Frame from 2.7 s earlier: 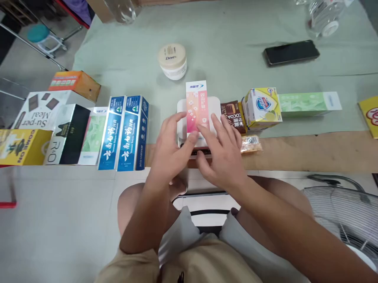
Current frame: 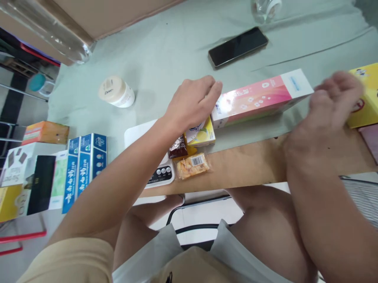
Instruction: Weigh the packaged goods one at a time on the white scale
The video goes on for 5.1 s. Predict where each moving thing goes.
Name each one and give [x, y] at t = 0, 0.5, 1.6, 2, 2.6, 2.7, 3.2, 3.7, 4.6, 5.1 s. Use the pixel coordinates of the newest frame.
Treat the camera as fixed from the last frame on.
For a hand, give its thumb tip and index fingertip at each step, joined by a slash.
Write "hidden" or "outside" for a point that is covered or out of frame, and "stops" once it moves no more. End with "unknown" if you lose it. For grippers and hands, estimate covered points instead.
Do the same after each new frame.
light green toothpaste box: [59, 180] [59, 180] [64, 188] [13, 219] [52, 243] [51, 244] [70, 202] [58, 192] [136, 154] [135, 150]
left hand: [220, 85]/[211, 100] [55, 203]/[81, 208] [42, 221]/[50, 231] [16, 226]/[22, 237] [25, 215]/[32, 230] [13, 216]/[29, 231] outside/[0, 240] [14, 231]/[36, 215] [103, 170]/[100, 146] [106, 176]/[130, 158]
right hand: [311, 94]/[328, 71] [162, 199]/[175, 181] [59, 165]/[67, 156] [47, 173]/[44, 166] [70, 193]/[76, 193] [76, 192]/[75, 194] [45, 195]/[63, 189] [63, 166]/[65, 146] [138, 177]/[141, 145] [132, 184]/[138, 154]

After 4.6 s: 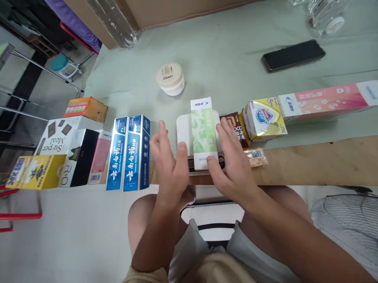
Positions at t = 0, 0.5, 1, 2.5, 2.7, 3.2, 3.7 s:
light green toothpaste box: [204, 134] [204, 130] hidden [314, 126] [320, 129] stops
left hand: [184, 142]/[169, 122] [193, 146]/[202, 136] unknown
right hand: [208, 156]/[211, 126] [195, 163]/[202, 135] unknown

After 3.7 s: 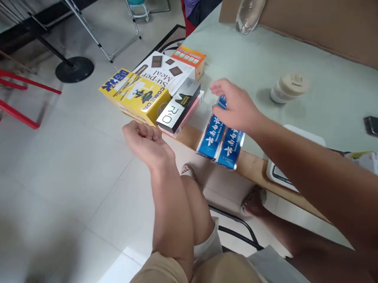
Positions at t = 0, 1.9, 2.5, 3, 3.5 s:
black and silver R&O toothpaste box: [179, 106] [307, 146] [374, 161] outside outside
left hand: [138, 122]/[135, 140] [316, 109]/[308, 103] outside outside outside
right hand: [218, 109]/[209, 91] [353, 204]/[330, 176] outside outside outside

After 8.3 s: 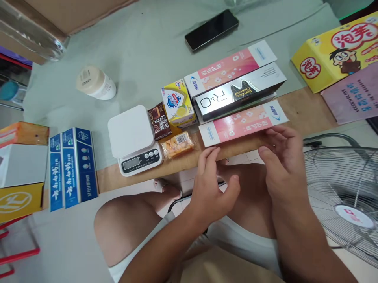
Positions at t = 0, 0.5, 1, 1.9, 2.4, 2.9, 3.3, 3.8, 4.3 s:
blue Yunnan Baiyao toothpaste box: [79, 167] [79, 167] [79, 167] [54, 173] [56, 178] [63, 178] [24, 168] [81, 148] [96, 140]
left hand: [232, 174]/[221, 148] [234, 174]/[227, 150] [189, 194]/[166, 209] outside/[42, 184] [2, 204]/[39, 188] [22, 193]/[47, 170] outside/[12, 174] [36, 188]/[77, 148] [74, 166]/[100, 153]

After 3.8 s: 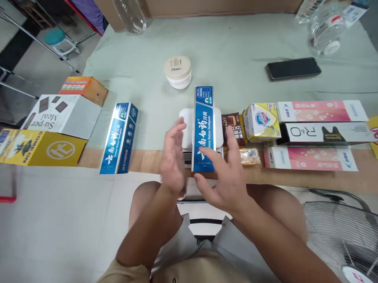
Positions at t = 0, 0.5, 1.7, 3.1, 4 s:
blue Yunnan Baiyao toothpaste box: [204, 129] [209, 127] [243, 124] [299, 97] [294, 100]
left hand: [166, 151]/[186, 126] [183, 142]/[186, 135] [227, 137]/[228, 97] [294, 96]/[291, 99] [305, 96]/[296, 92]
right hand: [197, 171]/[198, 151] [198, 161]/[201, 144] [282, 140]/[296, 130] [308, 109]/[303, 106] [297, 111]/[293, 107]

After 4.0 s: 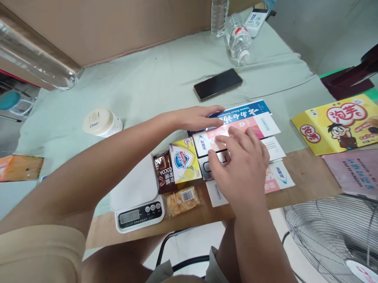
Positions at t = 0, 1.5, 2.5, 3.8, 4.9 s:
blue Yunnan Baiyao toothpaste box: hidden [23, 248] [119, 194] [201, 97] [233, 108]
left hand: [224, 125]/[226, 113] [26, 255]/[43, 232] [119, 213]/[116, 188] [174, 140]/[177, 96] [208, 111]/[204, 105]
right hand: [214, 150]/[214, 141] outside/[36, 254] [124, 216]/[133, 198] [234, 151]/[228, 140] [237, 150]/[234, 143]

